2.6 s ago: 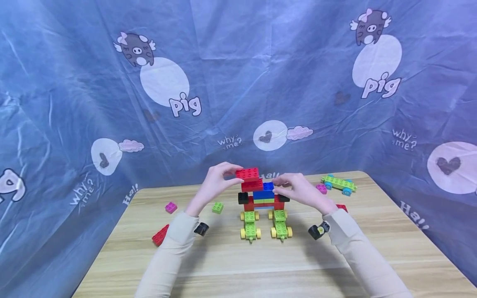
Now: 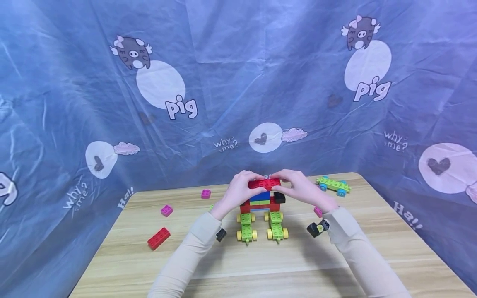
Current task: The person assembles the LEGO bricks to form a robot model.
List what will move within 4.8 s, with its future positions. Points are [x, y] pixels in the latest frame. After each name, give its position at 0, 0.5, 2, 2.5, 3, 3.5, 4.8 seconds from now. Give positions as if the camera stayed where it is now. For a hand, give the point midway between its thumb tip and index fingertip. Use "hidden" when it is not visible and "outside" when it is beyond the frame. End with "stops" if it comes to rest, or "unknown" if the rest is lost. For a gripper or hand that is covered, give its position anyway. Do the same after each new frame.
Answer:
left hand: [271, 186] [266, 186] [250, 187] stops
right hand: [276, 185] [275, 185] [274, 186] [273, 186] [272, 187] [266, 187] [267, 187]

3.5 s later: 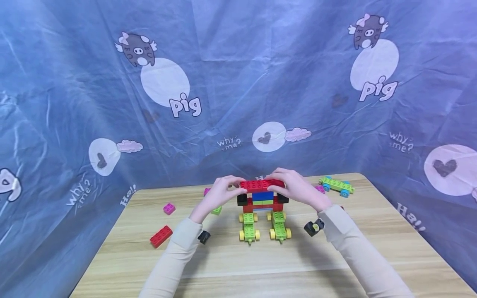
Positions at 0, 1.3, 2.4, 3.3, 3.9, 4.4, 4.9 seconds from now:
red 2x4 brick: [161, 237] [161, 237] [161, 237] [161, 237] [166, 232] [179, 227] [179, 226]
left hand: [251, 188] [251, 188] [224, 198] [178, 223] [174, 230] [187, 225] [180, 230]
right hand: [270, 186] [271, 187] [286, 185] stops

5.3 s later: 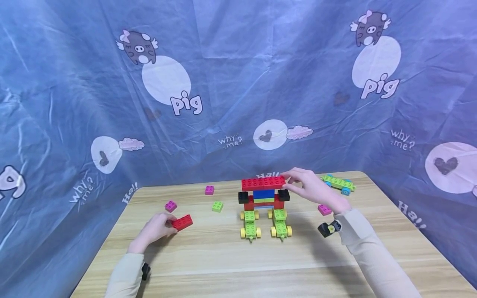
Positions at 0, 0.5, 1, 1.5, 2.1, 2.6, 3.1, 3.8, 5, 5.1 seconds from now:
red 2x4 brick: [182, 223] [185, 220] [191, 208] [200, 198] [213, 181] [228, 176] [243, 174] [257, 175] [264, 177] [264, 177]
left hand: [180, 228] [182, 222] [187, 210] [195, 200] [208, 185] [225, 178] [241, 176] [254, 176] [261, 179] [261, 179]

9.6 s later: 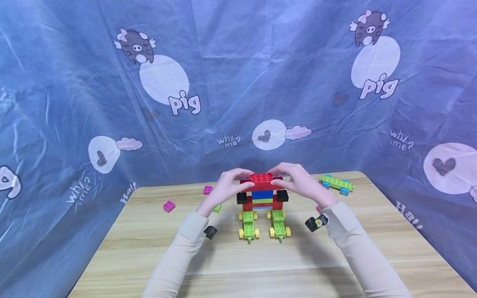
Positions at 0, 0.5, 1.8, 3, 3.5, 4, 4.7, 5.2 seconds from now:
pink 2x2 brick: [207, 190] [207, 190] [207, 190] [202, 198] [200, 204] [198, 207] [198, 207] [201, 196]
left hand: [259, 180] [258, 180] [215, 183] [205, 201] [204, 206] [201, 209] [201, 209] [204, 198]

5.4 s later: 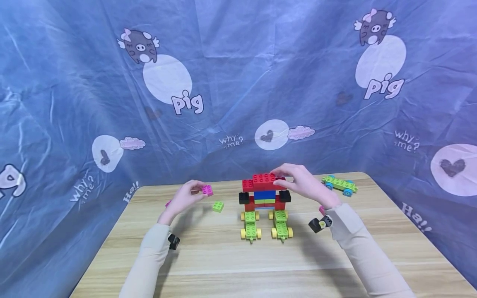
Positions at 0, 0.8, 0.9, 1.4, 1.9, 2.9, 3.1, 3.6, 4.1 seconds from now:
pink 2x2 brick: [208, 190] [222, 181] [225, 180] [233, 178] [238, 179] stops
left hand: [210, 192] [225, 182] [228, 182] [236, 180] [241, 181] [245, 182] stops

